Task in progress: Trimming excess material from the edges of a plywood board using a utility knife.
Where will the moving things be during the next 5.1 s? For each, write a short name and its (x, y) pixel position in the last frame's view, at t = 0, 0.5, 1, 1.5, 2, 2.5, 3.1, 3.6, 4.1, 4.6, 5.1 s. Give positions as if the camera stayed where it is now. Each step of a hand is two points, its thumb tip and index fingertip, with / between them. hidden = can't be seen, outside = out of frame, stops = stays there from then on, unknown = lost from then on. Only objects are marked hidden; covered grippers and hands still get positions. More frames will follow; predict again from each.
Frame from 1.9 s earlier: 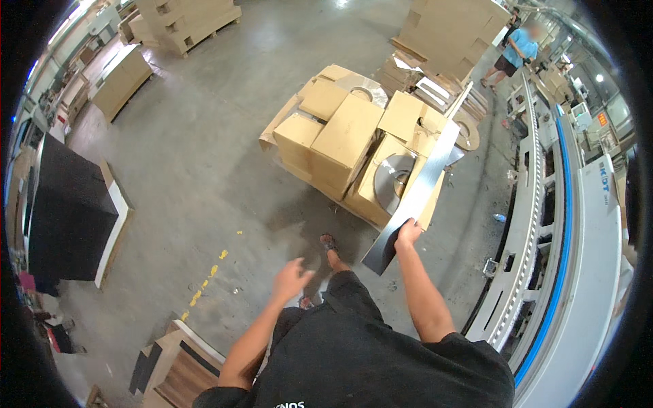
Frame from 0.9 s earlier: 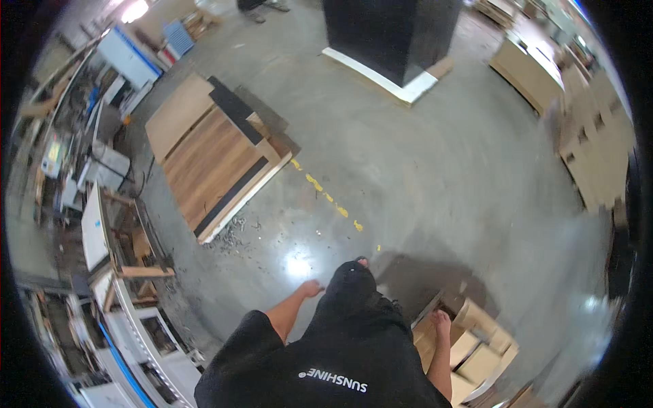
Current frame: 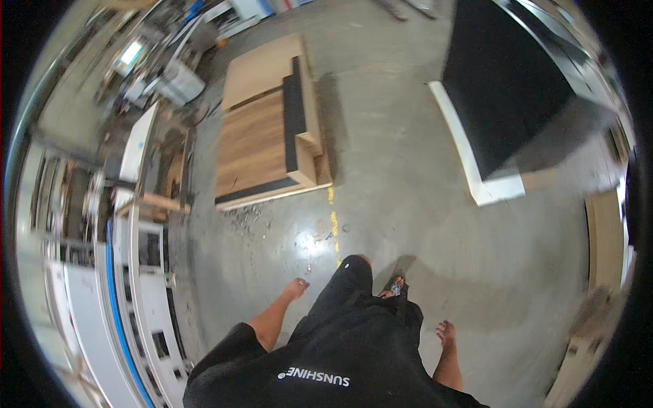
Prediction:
left hand: (310, 283)/(306, 284) (352, 254)/(353, 257) (347, 162)/(345, 167) (364, 157)/(365, 164) (336, 123)/(341, 129) (345, 108)/(351, 112) (345, 119)/(352, 124) (337, 148)/(340, 153) (329, 165)/(329, 166) (327, 159)/(329, 163) (327, 159)/(329, 165)
right hand: (446, 320)/(443, 319) (482, 195)/(480, 199) (461, 146)/(459, 153) (412, 73)/(411, 78) (345, 51)/(345, 59) (318, 69)/(322, 78) (326, 81)/(328, 90) (331, 102)/(332, 110) (319, 105)/(316, 111) stops

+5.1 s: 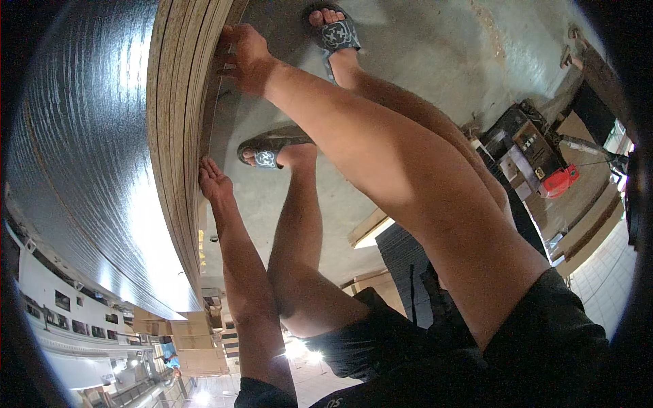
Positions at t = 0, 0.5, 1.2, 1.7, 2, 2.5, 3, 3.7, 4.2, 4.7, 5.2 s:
left hand: (199, 168)/(201, 163) (197, 169)/(200, 162) (199, 181)/(200, 176) (199, 180)/(202, 175) (204, 177)/(208, 173) (197, 180)/(199, 174) (191, 189)/(189, 180) (214, 186)/(217, 179) (226, 189)/(228, 182) (238, 190)/(240, 184) (249, 195)/(252, 190)
right hand: (230, 28)/(212, 37) (224, 25)/(206, 34) (221, 42)/(206, 47) (222, 42)/(202, 49) (228, 38)/(208, 47) (216, 38)/(197, 49) (205, 38)/(186, 46) (275, 48)/(263, 46) (238, 36)/(231, 39) (239, 40)/(235, 43) (333, 34)/(335, 31)

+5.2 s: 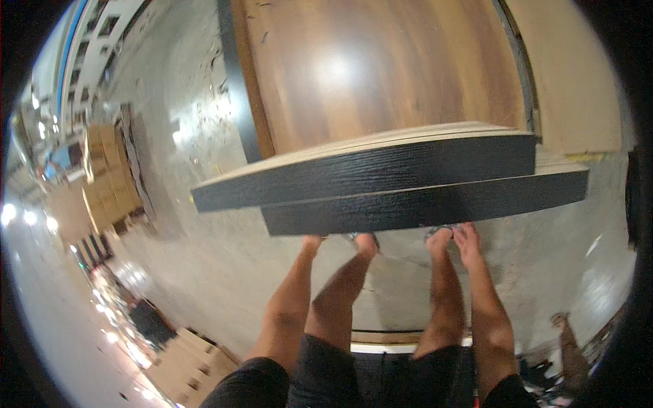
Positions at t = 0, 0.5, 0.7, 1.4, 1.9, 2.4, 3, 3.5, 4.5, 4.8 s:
left hand: (319, 226)/(321, 226) (282, 303)/(286, 303) (266, 334)/(273, 333) (288, 369)/(295, 371) (169, 276)/(174, 274) (135, 237)/(140, 236) (114, 161)/(115, 160) (89, 24)/(97, 24) unknown
right hand: (470, 223)/(465, 222) (505, 324)/(502, 318) (497, 289)/(494, 277) (381, 268)/(382, 256) (208, 263)/(221, 249) (220, 183)/(221, 183) (145, 114)/(155, 115) (160, 126)/(162, 129) unknown

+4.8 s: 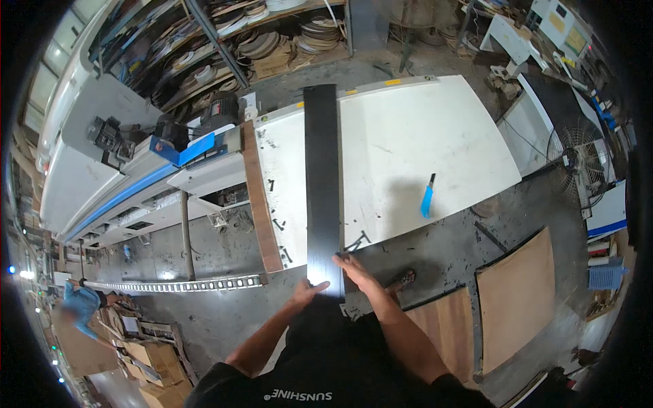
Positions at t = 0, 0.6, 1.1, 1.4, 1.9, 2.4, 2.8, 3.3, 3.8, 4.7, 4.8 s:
bundle of black-faced plywood boards: (323, 189) (414, 169) (433, 139) (479, 145) (510, 167) (479, 194) (500, 177) (502, 165) (507, 153) (505, 154) (503, 157)
left hand: (327, 285)/(323, 280) (393, 206)/(394, 216) (378, 141)/(392, 145) (401, 181)/(406, 175) (479, 224)/(471, 209) (484, 240)/(468, 245) (446, 264)/(409, 279) (450, 248)/(430, 252) (435, 261)/(422, 257) (436, 262)/(428, 256) (439, 261)/(429, 255)
right hand: (335, 257)/(340, 256) (429, 221)/(419, 224) (468, 200)/(462, 187) (505, 193)/(496, 175) (515, 167)/(503, 158) (509, 141)/(500, 133) (508, 140)/(500, 131) (511, 128)/(503, 107) (509, 110)/(503, 105) (508, 104)/(500, 104) (507, 105)/(500, 104)

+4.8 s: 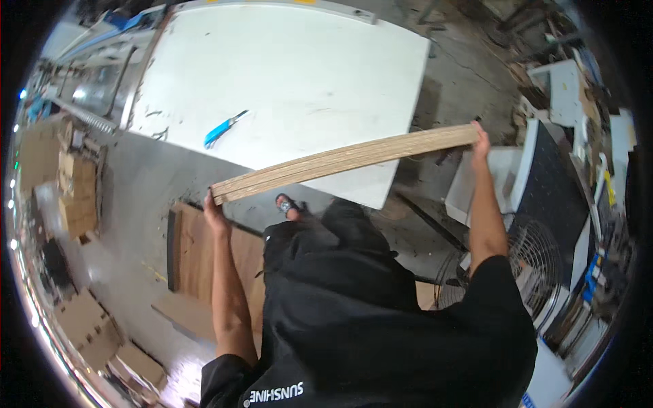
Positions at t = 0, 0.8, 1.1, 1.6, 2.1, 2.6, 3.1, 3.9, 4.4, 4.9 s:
bundle of black-faced plywood boards: (347, 159) (345, 159) (338, 161) (331, 164) (322, 165) (341, 160) (344, 160) (354, 156) stops
blue utility knife: (223, 129) (223, 129) (223, 129) (223, 129) (223, 129) (223, 153) (239, 179) (243, 198) (244, 215) (240, 205)
left hand: (204, 199)/(209, 188) (217, 195)/(221, 183) (239, 208)/(212, 179) (237, 202)/(228, 181) (222, 159)/(215, 143) (226, 158)/(227, 154) (233, 177)/(247, 175) (241, 202)/(241, 195) (253, 216)/(247, 198) (247, 208)/(244, 190)
right hand: (477, 127)/(470, 119) (488, 122)/(486, 119) (420, 111)/(440, 91) (259, 204)/(248, 165) (263, 190)/(255, 177) (286, 188)/(277, 168) (284, 184)/(276, 168) stops

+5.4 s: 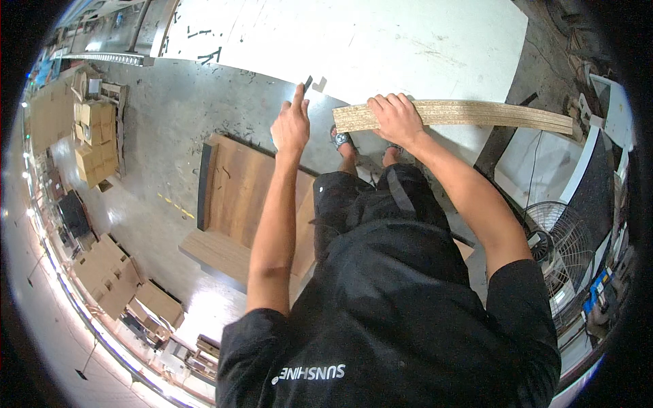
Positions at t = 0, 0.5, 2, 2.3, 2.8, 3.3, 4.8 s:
bundle of black-faced plywood boards: (457, 112) (458, 115) (457, 114) (457, 114) (457, 114) (454, 113) (467, 126)
blue utility knife: (299, 98) (327, 145) (325, 134) (326, 133) (317, 119) (295, 134) (348, 48)
left hand: (309, 103)/(302, 87) (333, 149)/(332, 128) (332, 138)/(332, 118) (334, 138)/(332, 117) (324, 121)/(320, 106) (323, 129)/(341, 108) (360, 115)/(352, 81)
right hand: (375, 125)/(373, 103) (376, 127)/(376, 104) (378, 127)/(375, 102) (378, 127)/(375, 102) (378, 126)/(376, 101) (378, 126)/(376, 102) (385, 134)/(386, 112)

